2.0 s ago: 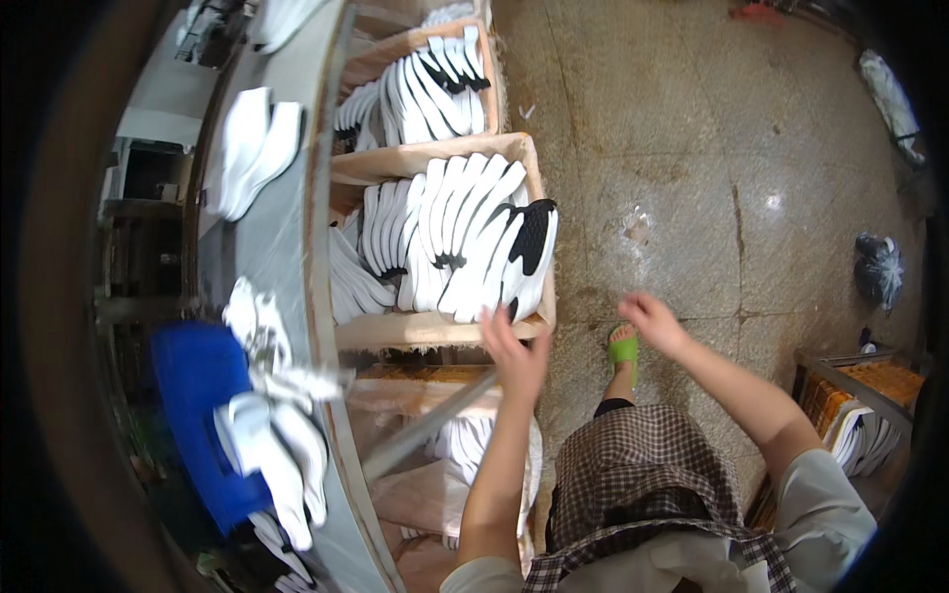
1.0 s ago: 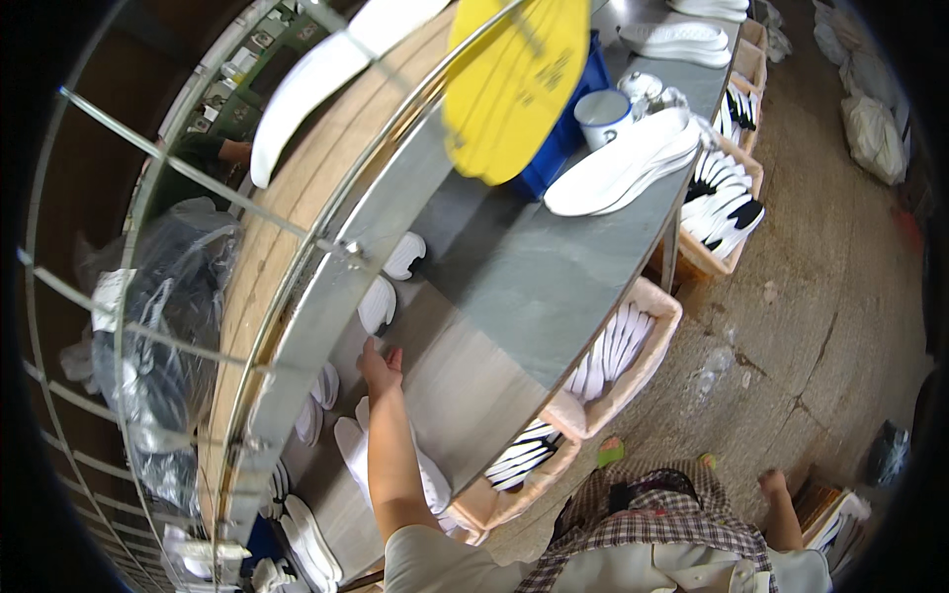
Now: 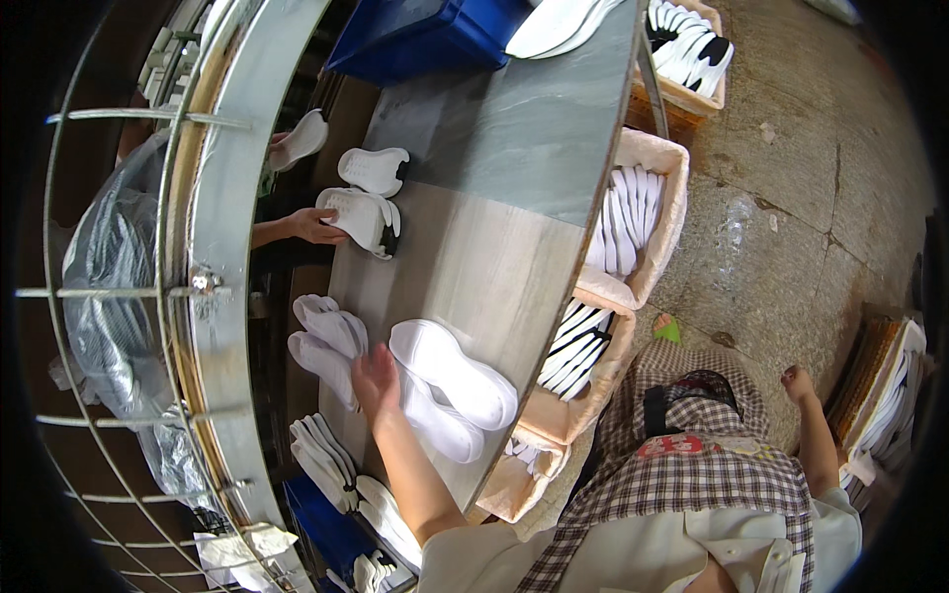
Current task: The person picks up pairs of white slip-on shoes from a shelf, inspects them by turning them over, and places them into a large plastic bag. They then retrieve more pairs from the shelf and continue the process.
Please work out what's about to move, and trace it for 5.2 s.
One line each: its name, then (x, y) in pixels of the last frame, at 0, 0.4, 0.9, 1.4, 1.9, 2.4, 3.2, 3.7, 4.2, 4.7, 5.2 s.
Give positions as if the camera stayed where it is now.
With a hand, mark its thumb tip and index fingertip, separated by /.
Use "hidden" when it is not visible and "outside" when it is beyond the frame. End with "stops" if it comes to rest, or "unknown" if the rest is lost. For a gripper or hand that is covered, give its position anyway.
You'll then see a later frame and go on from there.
white shoe sole with black tread: (374, 170) (374, 170) (374, 170) (389, 163) (789, 332) (765, 420) (730, 423) (741, 414) (787, 414) (793, 429) (786, 442)
white shoe sole with black tread: (301, 139) (301, 139) (301, 139) (372, 159) (822, 353) (795, 451) (754, 452) (760, 450) (791, 471) (788, 503) (779, 515)
left hand: (356, 357)/(365, 350) (362, 246)/(377, 250) (384, 218)/(368, 228) (401, 180)/(407, 169) (677, 434)/(685, 379) (748, 375)/(754, 362) (720, 380)/(733, 363) (720, 376)/(725, 362) (735, 386)/(742, 341) (737, 402)/(764, 378) (741, 398)/(771, 377)
right hand: (785, 381)/(789, 374) (778, 416)/(783, 410) (758, 363)/(762, 354) (746, 357)/(749, 347) (796, 339)/(750, 276) (797, 382)/(736, 382) (763, 382)/(712, 385) (770, 381)/(719, 381) (786, 456)/(783, 382) (786, 473)/(786, 391) (777, 491)/(790, 407)

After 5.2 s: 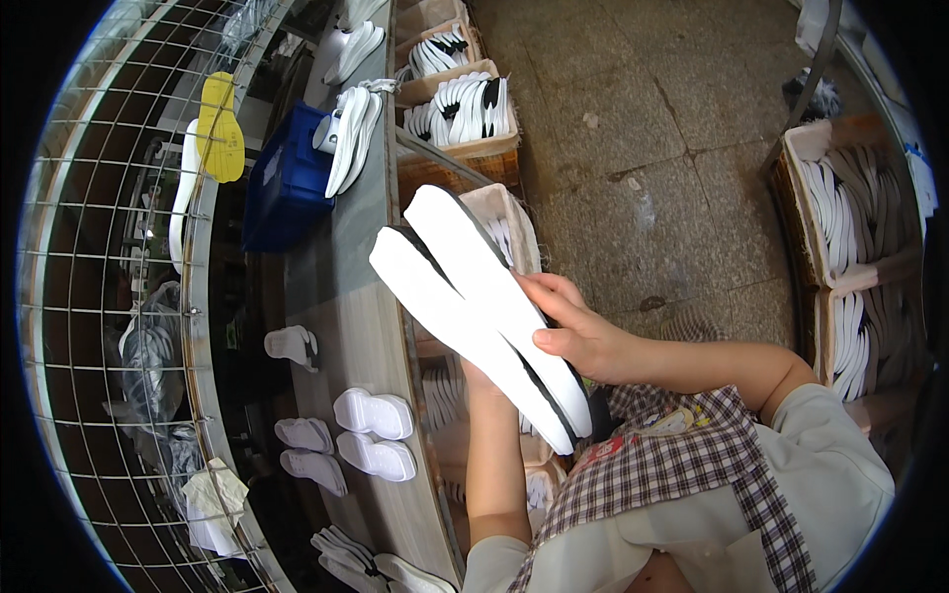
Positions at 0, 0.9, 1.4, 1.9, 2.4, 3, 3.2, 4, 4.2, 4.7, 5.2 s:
white shoe sole with black tread: (494, 296) (499, 299) (499, 288) (493, 300) (484, 300) (466, 305) (451, 331) (405, 363) (393, 325) (354, 269) (356, 266)
white shoe sole with black tread: (464, 332) (466, 334) (466, 336) (469, 333) (463, 333) (450, 341) (439, 369) (408, 401) (409, 376) (390, 409) (388, 367)
left hand: (471, 301)/(501, 275) (478, 307)/(498, 282) (452, 318)/(456, 288) (485, 303)/(500, 288) (474, 309)/(486, 284) (470, 326)/(469, 296) (451, 335)/(473, 305) (386, 374)/(397, 329) (394, 345)/(407, 323) (356, 427)/(367, 395) (349, 402)/(359, 358)
right hand: (537, 338)/(518, 279) (537, 353)/(520, 287) (547, 361)/(517, 304) (560, 305)/(513, 295) (550, 310)/(508, 299) (543, 315)/(510, 309) (533, 338)/(502, 336) (498, 444)/(461, 385) (458, 349)/(453, 318) (371, 233)/(381, 255) (576, 387)/(584, 390)

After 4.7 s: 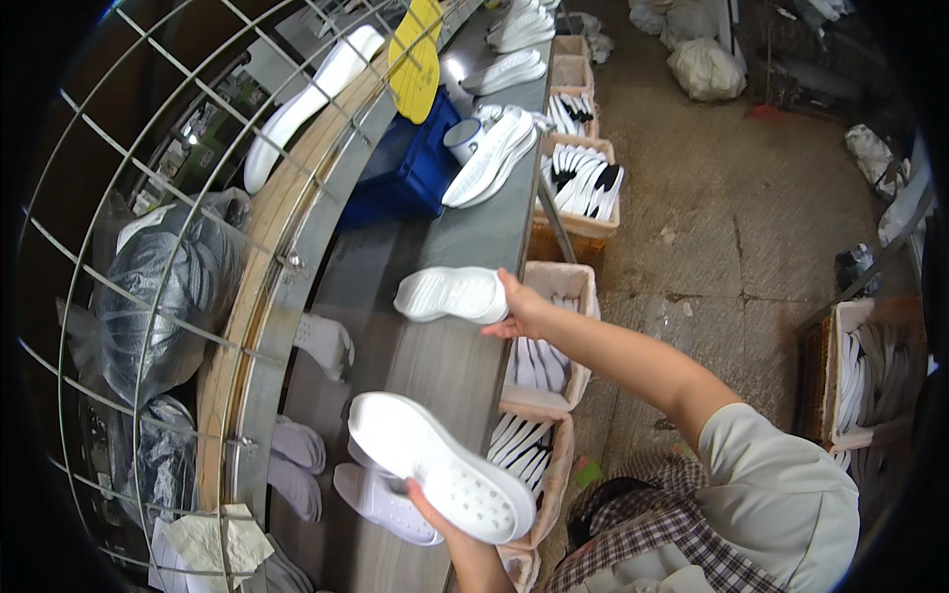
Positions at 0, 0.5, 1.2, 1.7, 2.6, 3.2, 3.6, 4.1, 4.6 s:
white shoe sole with black tread: (440, 466) (470, 423) (523, 402) (525, 406) (513, 407) (551, 378) (508, 230) (494, 218) (494, 218)
red pen: hidden hidden hidden (701, 419) (676, 460) (667, 354) (571, 191) (624, 398) hidden
left hand: (408, 480)/(429, 445) (426, 455)/(449, 405) (515, 433)/(484, 403) (494, 464)/(519, 385) (488, 467)/(511, 387) (527, 424)/(524, 375) (459, 480)/(438, 465) (349, 427)/(330, 423) (321, 368)/(329, 365)
right hand: (498, 268)/(486, 294) (646, 489)/(644, 492) (671, 477)/(670, 474) (748, 417)/(731, 401) (719, 458)/(714, 441) (660, 395)/(641, 381) (572, 222)/(568, 223) (627, 413)/(609, 410) (613, 518)/(607, 517)

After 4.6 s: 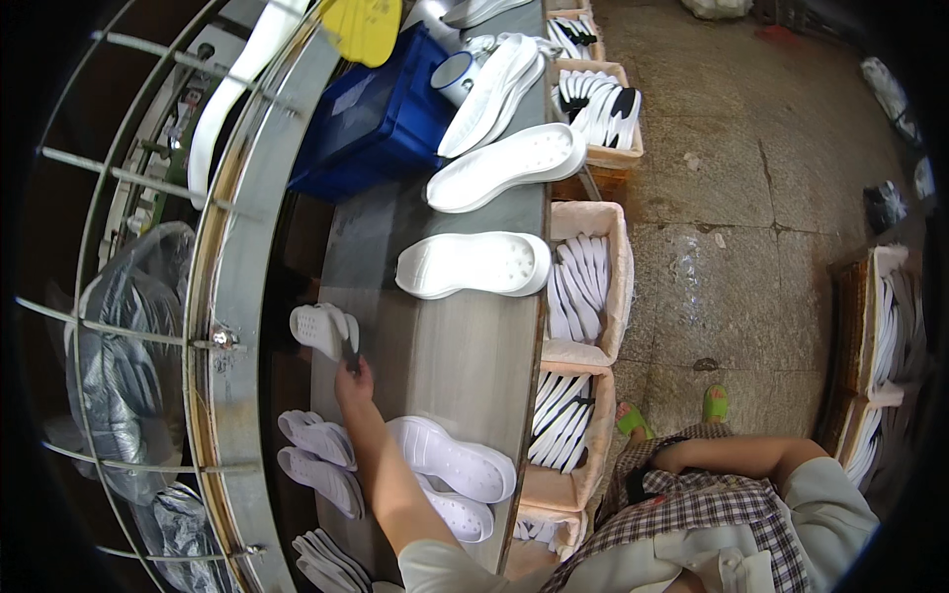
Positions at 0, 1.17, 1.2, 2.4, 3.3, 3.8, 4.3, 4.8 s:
white shoe sole with black tread: (337, 334) (775, 389) (776, 390) (762, 414) (752, 420) (745, 435) (743, 434) (766, 413)
white shoe sole with black tread: (317, 329) (760, 422) (761, 422) (738, 452) (733, 459) (728, 445) (731, 441) (744, 472)
left hand: (339, 357)/(347, 352) (698, 391)/(681, 363) (699, 391)/(681, 363) (680, 407)/(671, 375) (670, 406)/(678, 367) (699, 399)/(704, 380) (699, 406)/(700, 384) (716, 426)/(713, 385)
right hand: (659, 481)/(653, 479) (819, 448)/(743, 364) (818, 450)/(746, 366) (803, 476)/(743, 383) (777, 476)/(747, 384) (760, 362)/(698, 404) (759, 369)/(704, 407) (782, 462)/(748, 383)

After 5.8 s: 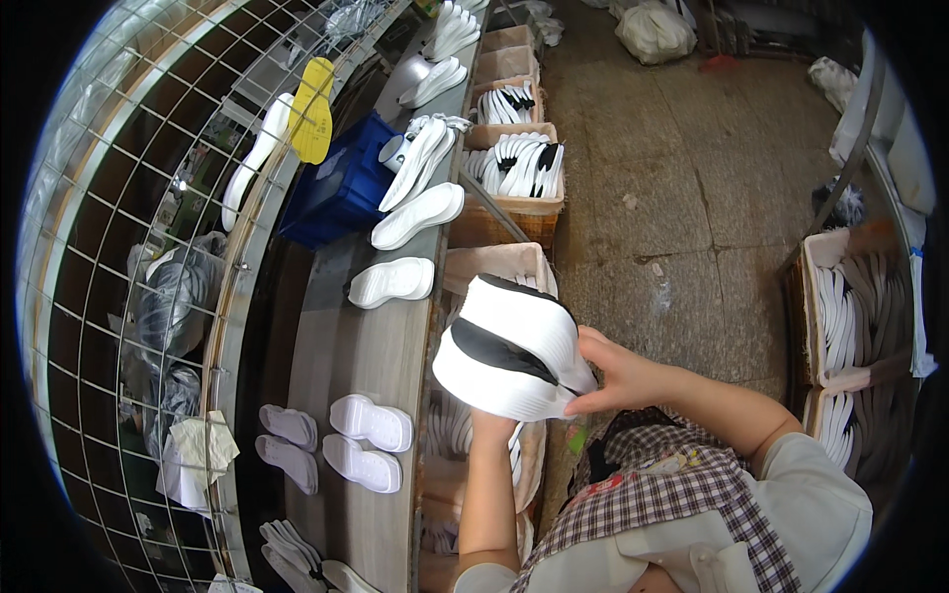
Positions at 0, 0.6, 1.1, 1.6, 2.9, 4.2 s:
white shoe sole with black tread: (526, 328) (530, 346) (516, 333) (502, 347) (426, 411) (395, 350)
white shoe sole with black tread: (497, 377) (501, 374) (489, 364) (475, 376) (392, 442) (383, 454)
left hand: (521, 371)/(497, 340) (508, 353)/(531, 338) (486, 354)/(500, 333) (483, 354)/(504, 332) (407, 402)/(409, 353) (370, 446)/(365, 413)
right hand: (570, 414)/(552, 349) (580, 352)/(545, 344) (573, 356)/(538, 343) (563, 369)/(526, 352) (564, 435)/(535, 393) (465, 323)/(435, 343)

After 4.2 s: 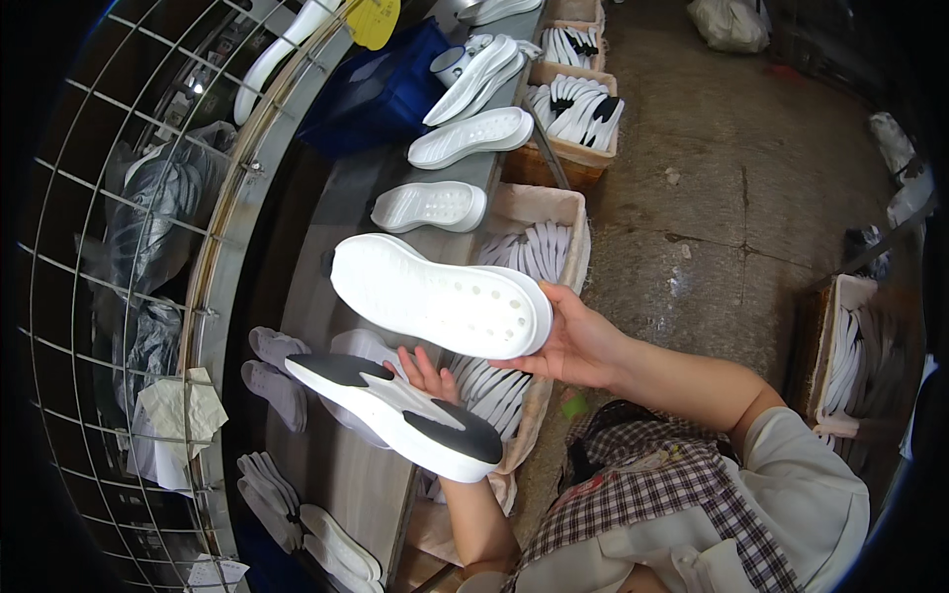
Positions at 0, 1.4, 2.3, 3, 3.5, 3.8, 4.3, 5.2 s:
white shoe sole with black tread: (442, 298) (425, 258) (425, 258) (425, 258) (425, 258) (425, 258) (425, 258) hidden
white shoe sole with black tread: (397, 414) (404, 387) (540, 310) (533, 331) (539, 342) (529, 335) stops
left hand: (382, 402)/(381, 362) (385, 369)/(392, 346) (491, 321)/(502, 291) (501, 351)/(447, 321) (502, 364)/(446, 327) (566, 372)/(454, 341) (607, 389)/(467, 347) (568, 394)/(470, 335)
right hand: (539, 280)/(492, 295) (469, 311)/(453, 295) (593, 303)/(571, 260) (648, 297)/(586, 300) (655, 322)/(596, 314) (656, 324)/(597, 316) (656, 327)/(600, 321) (668, 347)/(617, 320)

